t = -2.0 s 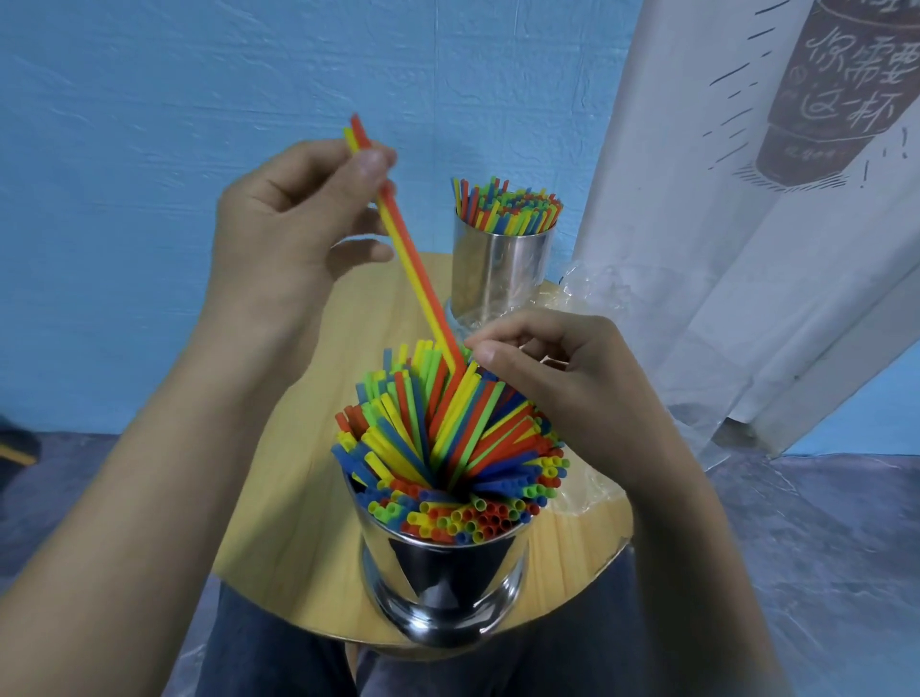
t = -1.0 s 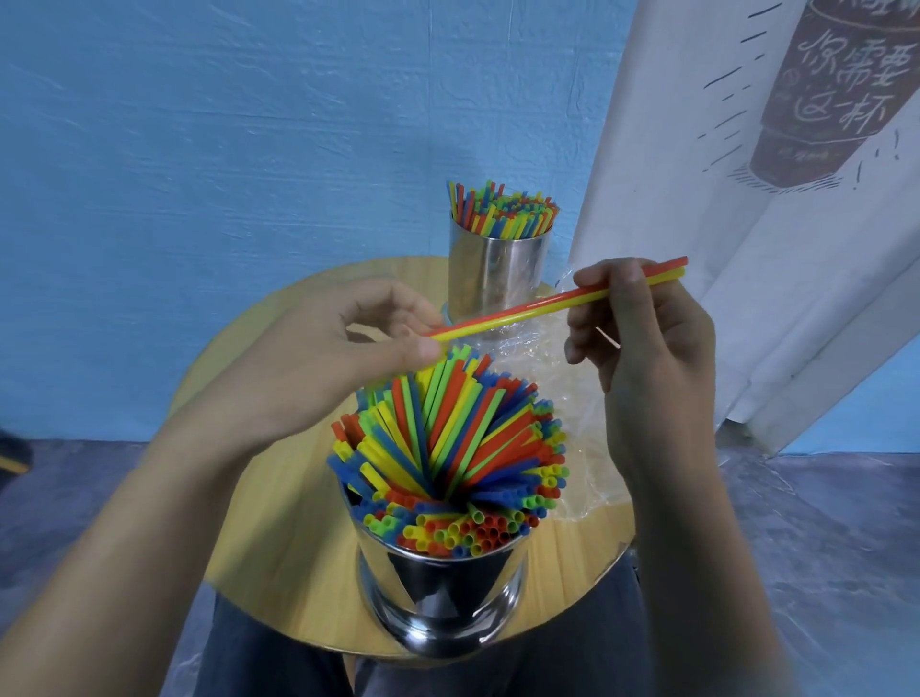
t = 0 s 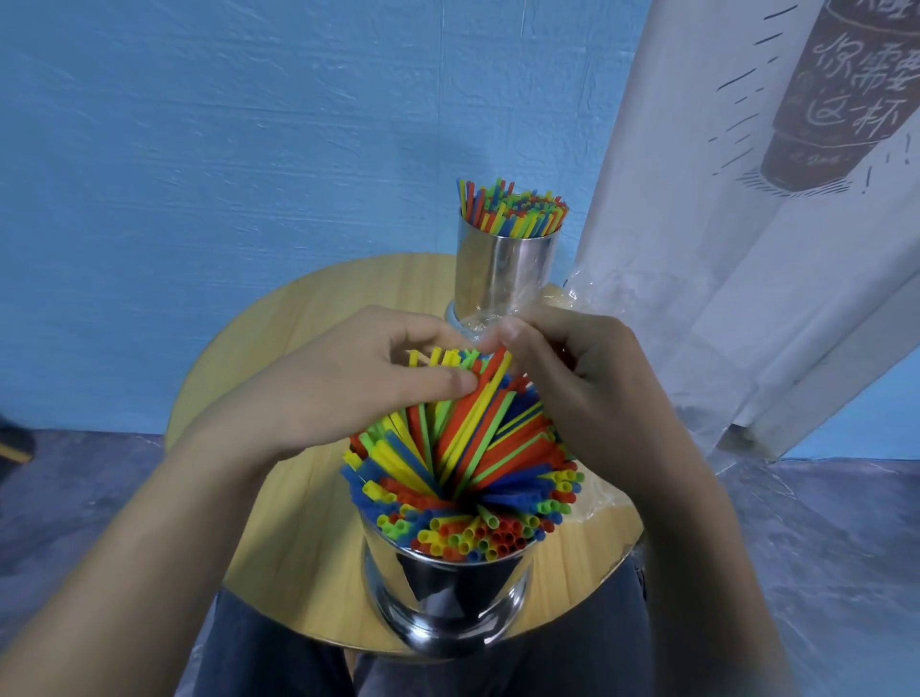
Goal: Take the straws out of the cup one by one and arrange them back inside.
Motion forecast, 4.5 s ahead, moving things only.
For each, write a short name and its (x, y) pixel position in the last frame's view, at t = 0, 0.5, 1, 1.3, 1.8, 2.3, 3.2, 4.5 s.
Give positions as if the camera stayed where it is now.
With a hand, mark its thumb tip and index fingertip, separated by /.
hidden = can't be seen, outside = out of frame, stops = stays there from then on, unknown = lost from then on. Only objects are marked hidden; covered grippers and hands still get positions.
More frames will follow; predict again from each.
green straw: hidden hidden (422, 312) (400, 273) (592, 283) (563, 341) hidden hidden
green straw: hidden hidden hidden hidden hidden (451, 399) (379, 248) hidden
left hand: (475, 373)/(494, 366) (472, 358)/(483, 352) (404, 216)/(418, 205) (287, 169)/(290, 170) (470, 341)/(454, 326) (482, 364)/(483, 353) (267, 159)/(254, 146) (487, 380)/(497, 361)
right hand: (508, 322)/(484, 356) (491, 354)/(493, 378) (510, 340)/(495, 341) (502, 341)/(490, 341) (689, 262)/(672, 272) (632, 275)/(610, 293) (485, 356)/(473, 360) (512, 336)/(493, 337)

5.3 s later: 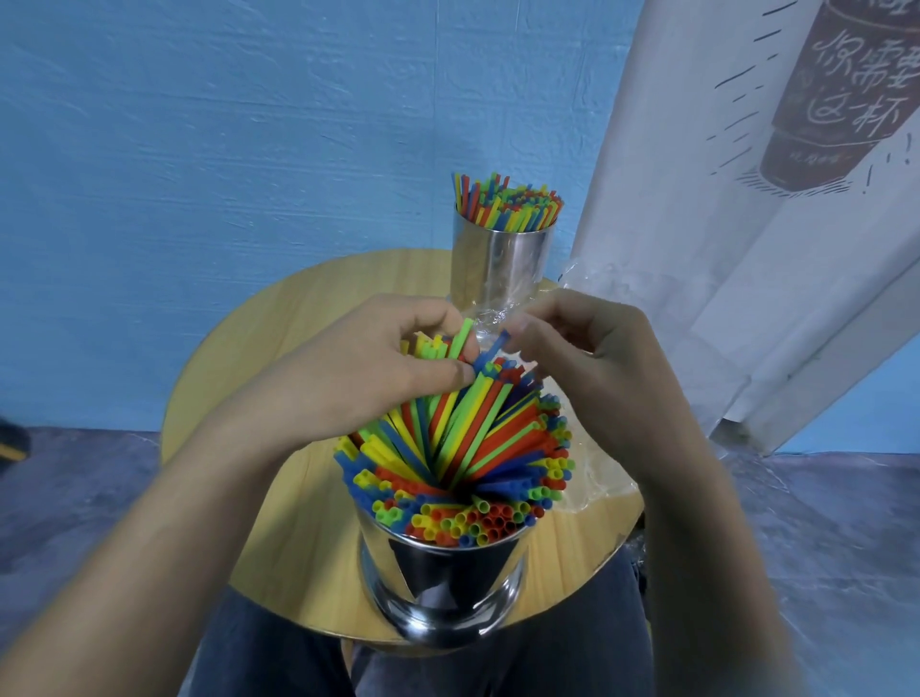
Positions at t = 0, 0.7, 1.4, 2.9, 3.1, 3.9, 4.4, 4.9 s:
blue straw: (476, 368) (410, 224) (581, 316) hidden hidden hidden hidden hidden
red straw: hidden hidden hidden (492, 388) (495, 357) (419, 229) (609, 315) (502, 370)
left hand: (481, 363)/(482, 361) (362, 181)/(368, 183) (487, 373)/(501, 320) (486, 376)/(479, 359) (507, 349)/(507, 332) (352, 189)/(331, 182) (479, 397)/(490, 372) (485, 365)/(476, 356)
right hand: (510, 320)/(500, 342) (500, 335)/(487, 321) (643, 263)/(618, 283) (526, 336)/(510, 333) (530, 314)/(518, 304) (542, 302)/(518, 292) (689, 256)/(657, 272) (514, 328)/(524, 293)

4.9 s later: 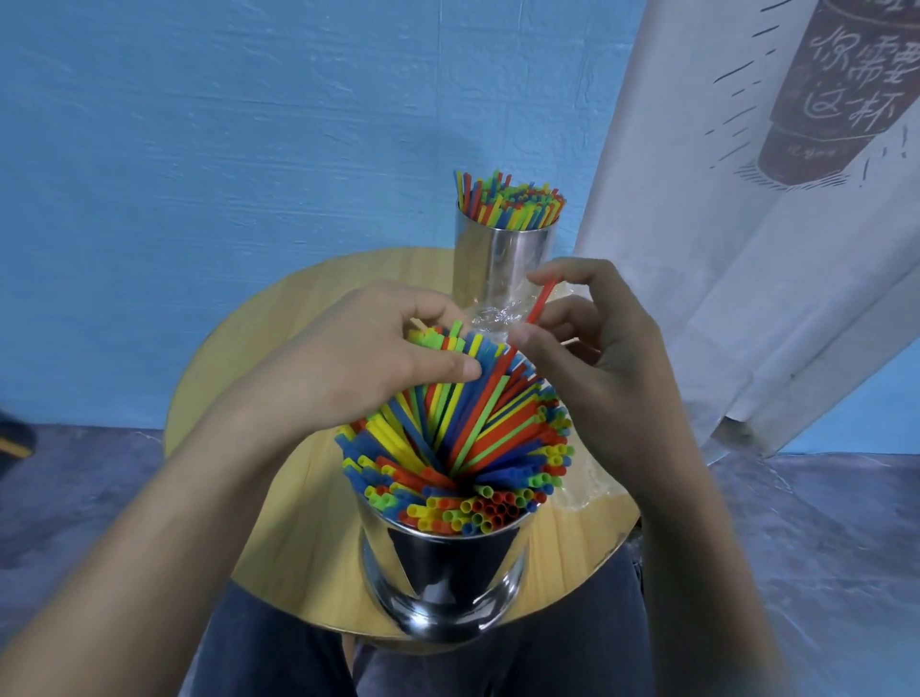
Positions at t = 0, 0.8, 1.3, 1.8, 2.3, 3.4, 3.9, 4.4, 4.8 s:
red straw: (503, 366) (481, 404) hidden hidden hidden hidden hidden hidden hidden
green straw: hidden (444, 393) (448, 372) (456, 369) (451, 353) (540, 338) (473, 377) hidden hidden
left hand: (486, 361)/(477, 353) (498, 339)/(475, 331) (490, 294)/(485, 292) (509, 314)/(500, 296) (496, 285)/(497, 290) (480, 375)/(486, 331) (495, 374)/(485, 350) (477, 366)/(470, 358) (478, 368)/(473, 355)
right hand: (515, 325)/(525, 290) (518, 323)/(490, 330) (495, 344)/(477, 344) (471, 348)/(462, 355) (469, 351)/(460, 348) (597, 268)/(571, 288) (489, 326)/(500, 307) (501, 357)/(483, 365) (502, 353)/(490, 366)

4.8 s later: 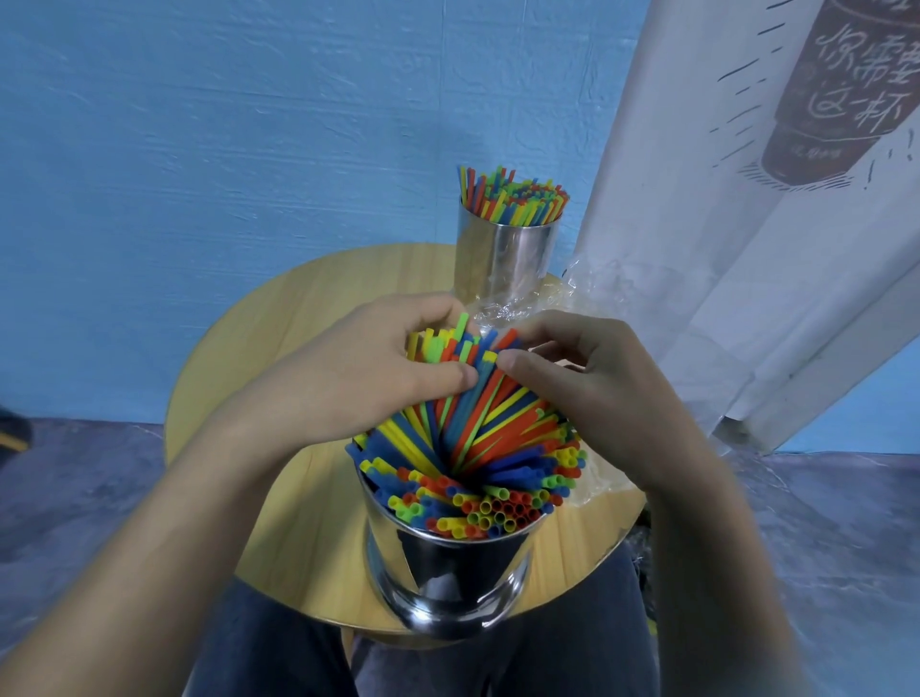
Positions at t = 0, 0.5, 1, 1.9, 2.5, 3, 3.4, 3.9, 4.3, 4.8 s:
red and blue straw pair: hidden hidden (487, 377) (493, 376) (469, 288) (411, 224) (557, 271) (574, 340) (507, 372) (476, 407)
left hand: (482, 363)/(477, 350) (488, 348)/(481, 354) (504, 350)/(492, 345) (522, 355)/(504, 350) (495, 259)/(487, 267) (349, 169)/(356, 186) (460, 274)/(468, 274) (477, 362)/(481, 353) (484, 352)/(481, 354) (486, 344)/(494, 337)
right hand: (507, 349)/(495, 361) (507, 344)/(498, 351) (509, 338)/(503, 326) (510, 329)/(512, 331) (507, 331)/(499, 328) (544, 311)/(528, 305) (641, 262)/(601, 260) (635, 267)/(603, 306) (525, 316)/(522, 300) (509, 349)/(502, 353)

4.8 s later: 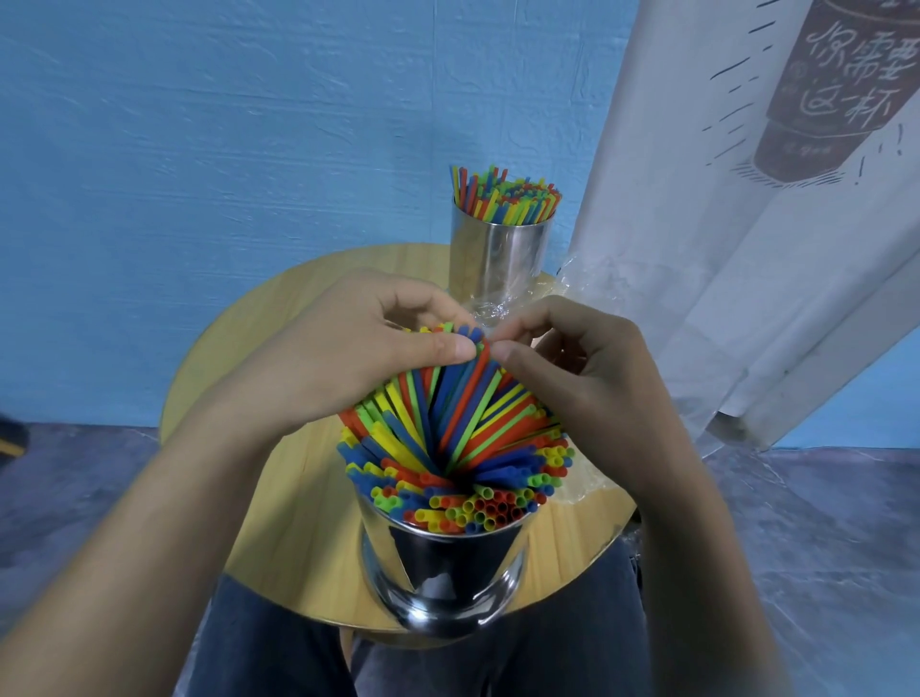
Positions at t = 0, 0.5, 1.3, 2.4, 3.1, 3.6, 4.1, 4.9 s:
blue straw: hidden (425, 328) (432, 274) (493, 359) hidden hidden hidden hidden
left hand: (477, 342)/(485, 336) (440, 244)/(440, 233) (324, 214)/(316, 222) (495, 372)/(487, 338) (479, 361)/(477, 361) (475, 361)/(479, 363) (484, 353)/(490, 349) (497, 340)/(499, 333)
right hand: (500, 347)/(494, 351) (501, 343)/(493, 352) (531, 325)/(524, 306) (499, 311)/(492, 305) (486, 348)/(484, 352) (503, 352)/(489, 352) (509, 337)/(507, 348) (499, 330)/(505, 334)

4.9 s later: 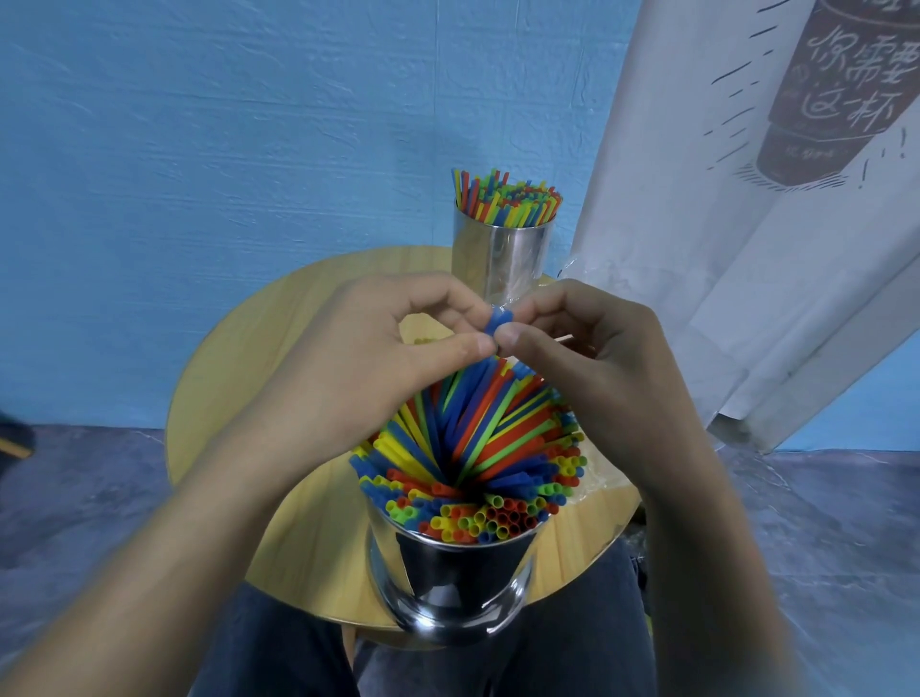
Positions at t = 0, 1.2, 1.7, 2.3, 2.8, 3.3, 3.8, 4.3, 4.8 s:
blue straw: (474, 374) (636, 300) (505, 353) hidden hidden hidden hidden hidden hidden
red straw: hidden hidden hidden hidden hidden hidden (481, 379) (482, 382) (430, 299)
left hand: (498, 340)/(500, 333) (497, 370)/(498, 321) (467, 369)/(489, 355) (487, 373)/(489, 367) (492, 375)/(486, 368) (488, 365)/(493, 369) (494, 353)/(491, 362) (518, 363)/(503, 353) (414, 216)/(418, 186)
right hand: (499, 330)/(505, 334) (704, 242)/(658, 280) (510, 320)/(536, 279) (503, 357)/(497, 367) (505, 363)/(501, 363) (501, 354)/(505, 358) (508, 342)/(508, 327) (506, 337)/(506, 339) (512, 344)/(511, 330)

